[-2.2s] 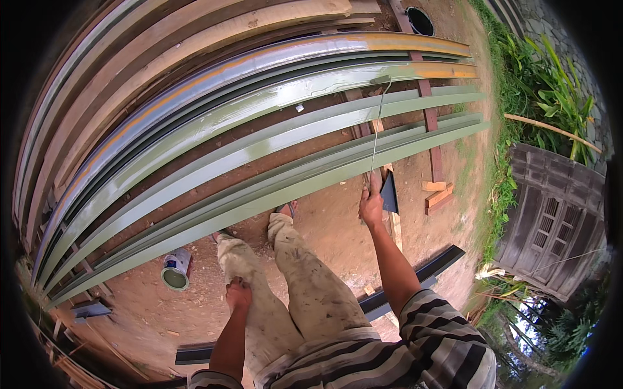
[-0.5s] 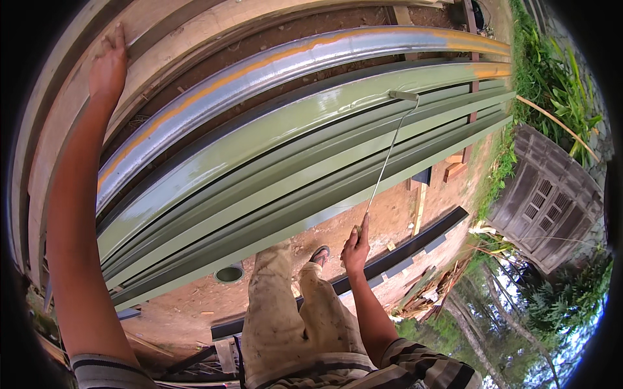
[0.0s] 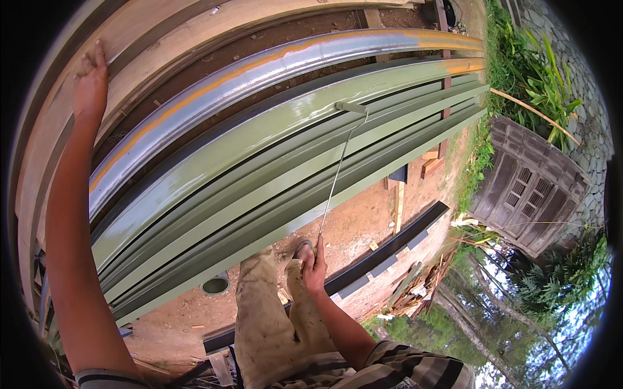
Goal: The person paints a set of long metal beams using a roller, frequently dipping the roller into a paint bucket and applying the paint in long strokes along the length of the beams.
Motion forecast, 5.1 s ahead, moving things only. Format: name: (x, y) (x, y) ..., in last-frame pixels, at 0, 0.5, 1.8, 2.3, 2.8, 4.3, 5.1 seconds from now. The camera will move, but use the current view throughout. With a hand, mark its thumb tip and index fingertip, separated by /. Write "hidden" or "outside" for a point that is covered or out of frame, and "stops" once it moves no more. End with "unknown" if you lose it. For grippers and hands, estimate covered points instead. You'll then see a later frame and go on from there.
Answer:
long-handled paint roller: (337, 175) (414, 124) (224, 236) (141, 273) (232, 232) (459, 106) (487, 84)
right hand: (312, 252)/(323, 237) (395, 145)/(403, 140) (309, 246)/(281, 242) (194, 272)/(168, 269) (309, 236)/(280, 234) (457, 111)/(450, 105) (487, 83)/(484, 80)

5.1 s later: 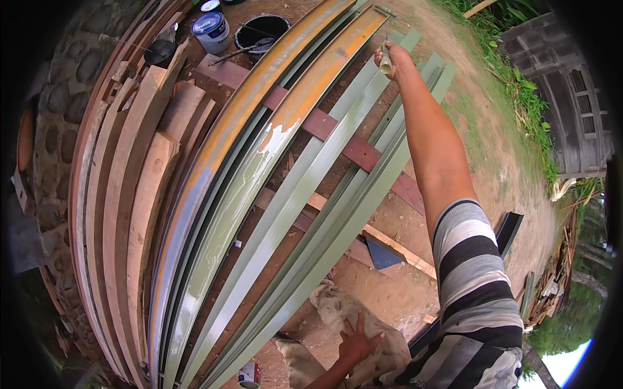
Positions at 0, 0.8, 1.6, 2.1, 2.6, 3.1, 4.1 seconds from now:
long-handled paint roller: (386, 41) (280, 164) (219, 314) (216, 341) (214, 363) (260, 383) (277, 388)
left hand: (385, 335)/(359, 312) (382, 334)/(364, 316) (256, 388)/(252, 383) outside (389, 381)/(388, 374) (393, 380)/(395, 373) (386, 381)/(389, 375)
right hand: (383, 43)/(378, 43) (269, 210)/(277, 193) (229, 346)/(233, 328) (280, 309)/(273, 296) (260, 356)/(260, 351) (294, 376)/(291, 370) (315, 387)/(292, 374)

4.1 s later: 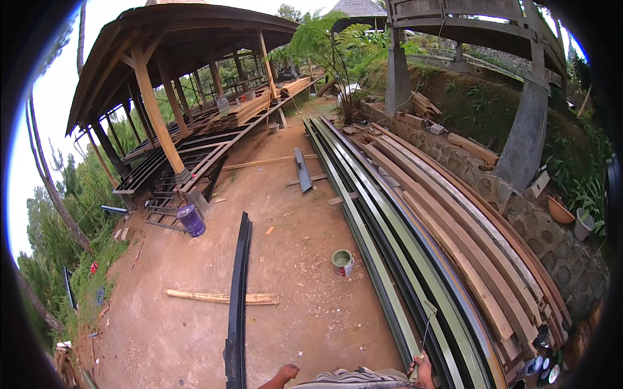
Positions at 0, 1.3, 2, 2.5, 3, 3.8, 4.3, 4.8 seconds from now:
long-handled paint roller: (424, 336) (475, 358) outside (485, 372) (487, 379) (482, 374) (459, 321) (436, 278)
left hand: (300, 367)/(299, 371) (350, 370)/(345, 368) (368, 359)/(364, 357) (361, 363)/(356, 361) (366, 353)/(361, 351) (360, 357)/(356, 356) (345, 357)/(339, 356) (315, 344)/(312, 346)
right hand: (415, 358)/(422, 349) outside/(466, 383) outside outside/(491, 388) outside outside/(486, 387) (461, 343)/(463, 335) (440, 295)/(441, 292)

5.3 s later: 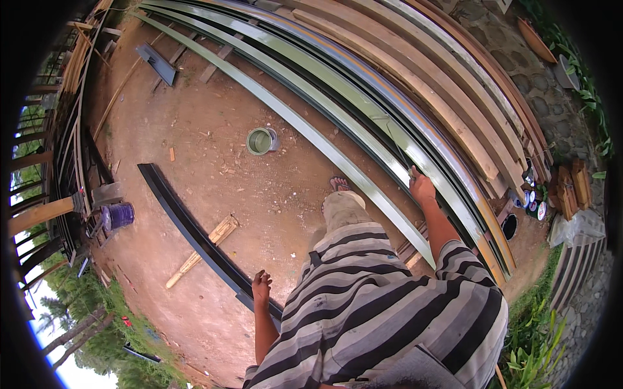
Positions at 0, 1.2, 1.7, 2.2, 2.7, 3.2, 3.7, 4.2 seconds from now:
long-handled paint roller: (399, 151) (290, 58) (282, 60) (265, 58) (266, 44) (256, 34) (246, 30) (228, 23)
left hand: (264, 274)/(263, 270) (192, 192)/(194, 194) (178, 198)/(183, 202) (139, 175)/(144, 177) (130, 142)/(133, 145) (139, 112)/(143, 115) (139, 116)/(142, 120) (138, 118)/(142, 121)
right hand: (411, 180)/(412, 165) (302, 78)/(304, 68) (288, 78)/(295, 67) (265, 79)/(274, 69) (275, 60)/(277, 53) (266, 47)/(266, 41) (250, 43)/(253, 37) (232, 34)/(234, 30)

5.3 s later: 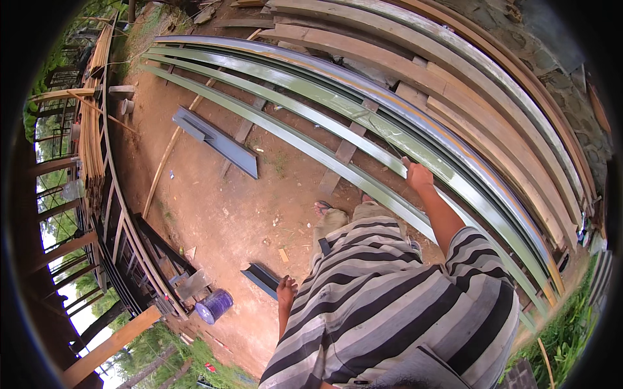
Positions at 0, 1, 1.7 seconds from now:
long-handled paint roller: (387, 140) (327, 113) (359, 141)
left hand: (289, 277)/(289, 274) (293, 298)/(295, 296) (261, 282)/(264, 281)
right hand: (410, 169)/(404, 160) (340, 136)/(337, 129) (374, 171)/(371, 159)

